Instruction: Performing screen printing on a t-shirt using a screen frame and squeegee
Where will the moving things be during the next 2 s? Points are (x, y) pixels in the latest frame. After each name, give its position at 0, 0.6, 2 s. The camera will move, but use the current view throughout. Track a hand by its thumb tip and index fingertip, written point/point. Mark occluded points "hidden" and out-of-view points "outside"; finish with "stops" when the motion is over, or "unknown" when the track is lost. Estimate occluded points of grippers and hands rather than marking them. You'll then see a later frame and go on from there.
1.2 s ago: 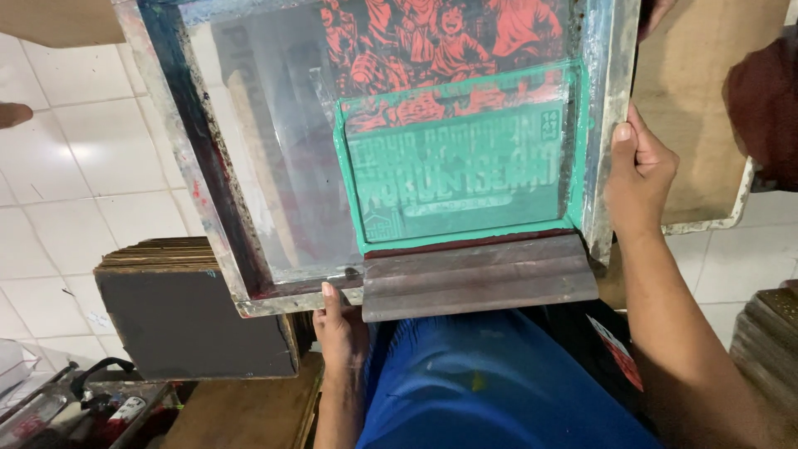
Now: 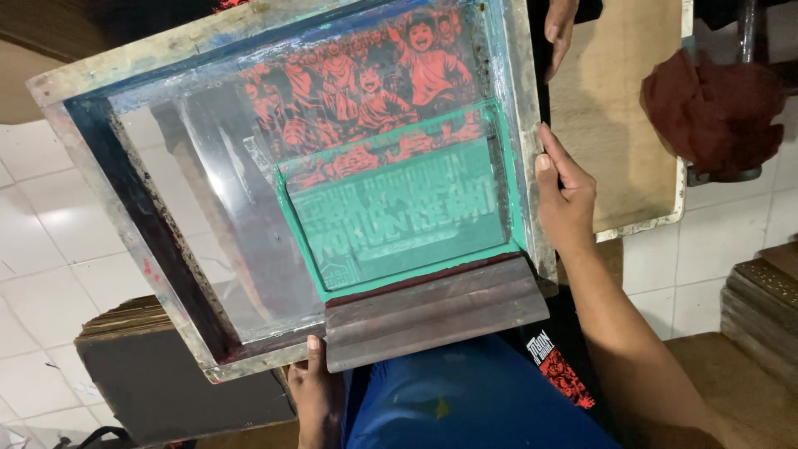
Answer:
left hand: (310, 337)/(326, 353) (313, 337)/(309, 377) (322, 339)/(320, 330)
right hand: (541, 158)/(544, 129) (545, 159)/(567, 127) (552, 168)/(568, 165)

